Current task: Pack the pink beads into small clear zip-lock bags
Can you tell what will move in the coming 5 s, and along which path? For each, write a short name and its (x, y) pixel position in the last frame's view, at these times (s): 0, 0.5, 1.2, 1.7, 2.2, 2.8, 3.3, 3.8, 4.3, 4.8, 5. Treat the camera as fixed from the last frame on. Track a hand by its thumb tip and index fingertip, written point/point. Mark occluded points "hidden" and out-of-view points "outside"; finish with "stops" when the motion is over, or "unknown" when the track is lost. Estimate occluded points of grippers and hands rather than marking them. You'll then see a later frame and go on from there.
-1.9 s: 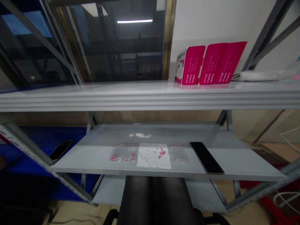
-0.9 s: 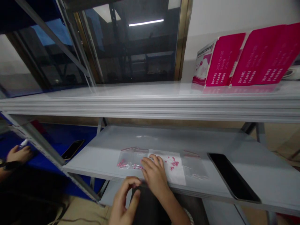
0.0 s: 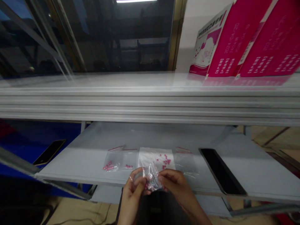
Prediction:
small clear zip-lock bag with pink beads: (152, 177) (158, 197) (159, 207) (163, 193) (161, 194) (158, 192) (151, 185) (154, 154) (155, 154) stops
left hand: (147, 177)/(143, 170) (152, 192)/(146, 201) (161, 204)/(162, 217) outside/(157, 178) (167, 209)/(163, 181) (163, 198)/(162, 180) (155, 195)/(157, 176) (160, 161)/(162, 152) stops
right hand: (158, 176)/(157, 181) (155, 203)/(159, 205) (162, 210)/(167, 218) (168, 200)/(171, 206) (170, 196)/(174, 204) (161, 198)/(153, 199) (172, 187)/(166, 180) (171, 155)/(166, 149) (168, 154)/(164, 148) stops

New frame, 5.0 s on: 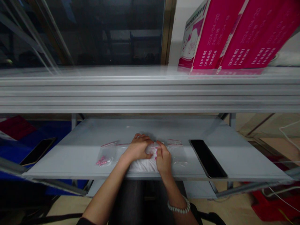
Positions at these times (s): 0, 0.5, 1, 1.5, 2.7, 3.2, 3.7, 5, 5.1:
small clear zip-lock bag with pink beads: (150, 149) (151, 153) (154, 175) (153, 173) (154, 178) (162, 178) (180, 154) (176, 154) (176, 154)
small clear zip-lock bag with pink beads: (120, 151) (120, 151) (120, 151) (120, 151) (120, 151) (120, 151) (120, 151) (137, 180) (138, 184)
left hand: (150, 155)/(154, 146) (155, 154)/(153, 141) (149, 158)/(149, 163) (146, 161)/(146, 168) (147, 171)/(151, 174) (151, 171)/(155, 175) (140, 164)/(140, 156) (123, 188)/(135, 187) (124, 188)/(134, 188)
right hand: (160, 147)/(155, 142) (154, 155)/(161, 144) (157, 165)/(156, 165) (162, 163)/(161, 173) (161, 164)/(159, 174) (172, 167)/(167, 173) (183, 142)/(180, 140) (151, 172)/(154, 178) (153, 181)/(155, 185)

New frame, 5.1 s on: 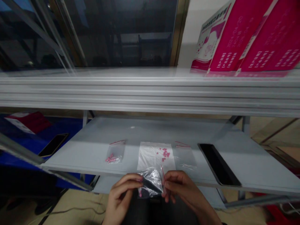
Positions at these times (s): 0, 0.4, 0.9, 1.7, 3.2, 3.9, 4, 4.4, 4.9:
small clear zip-lock bag with pink beads: (151, 182) (161, 190) (161, 201) (165, 202) (158, 198) (155, 199) (156, 189) (148, 154) (153, 148)
left hand: (133, 186)/(144, 187) (153, 188)/(152, 196) (162, 193)/(157, 208) (157, 198)/(153, 202) (158, 208)/(166, 183) (157, 206)/(162, 181) (157, 202)/(162, 177) (154, 159)/(154, 148) (153, 153)/(156, 144)
right hand: (162, 181)/(163, 186) (158, 196)/(163, 198) (154, 208)/(159, 209) (167, 201)/(174, 211) (161, 206)/(161, 209) (159, 206)/(155, 200) (169, 192)/(163, 181) (177, 159)/(172, 155) (166, 151)/(163, 145)

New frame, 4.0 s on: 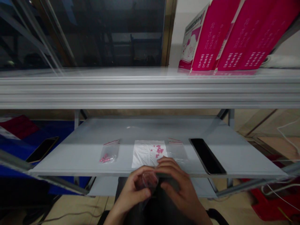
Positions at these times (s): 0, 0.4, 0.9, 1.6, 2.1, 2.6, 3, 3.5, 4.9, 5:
small clear zip-lock bag with pink beads: (148, 181) (142, 151) (147, 146) (148, 145) (154, 162) (159, 179) (157, 176) (152, 182) (177, 149) (177, 151)
left hand: (150, 194)/(155, 171) (148, 156)/(148, 145) (148, 151)/(151, 142) (147, 149)/(151, 142) (158, 168)/(150, 148) (154, 166)/(152, 172) (151, 171)/(152, 175) (147, 176)/(150, 178) (126, 167)/(125, 158) (118, 164)/(118, 158)
right hand: (160, 184)/(155, 174) (169, 154)/(165, 151) (159, 147)/(156, 142) (161, 149)/(157, 143) (160, 158)/(158, 164) (166, 169)/(168, 178) (163, 174)/(163, 156) (156, 170)/(153, 176) (180, 140)/(176, 138) (164, 145)/(158, 142)

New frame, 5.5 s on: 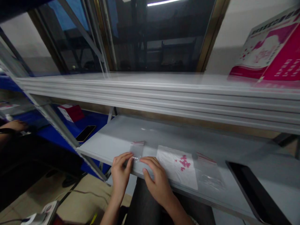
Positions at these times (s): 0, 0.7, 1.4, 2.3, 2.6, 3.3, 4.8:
small clear zip-lock bag with pink beads: (136, 158) (169, 194) (174, 201) (179, 202) (175, 201) (169, 176) (176, 152)
left hand: (132, 157)/(133, 156) (152, 186)/(156, 176) (175, 194)/(170, 209) outside/(177, 183) outside/(181, 193) (178, 187)/(175, 172) (176, 157)/(182, 150)
right hand: (145, 169)/(139, 162) (182, 200)/(181, 210) (170, 207)/(178, 220) (182, 204)/(187, 215) (186, 200)/(191, 212) (197, 179)/(191, 171) (188, 163)/(190, 155)

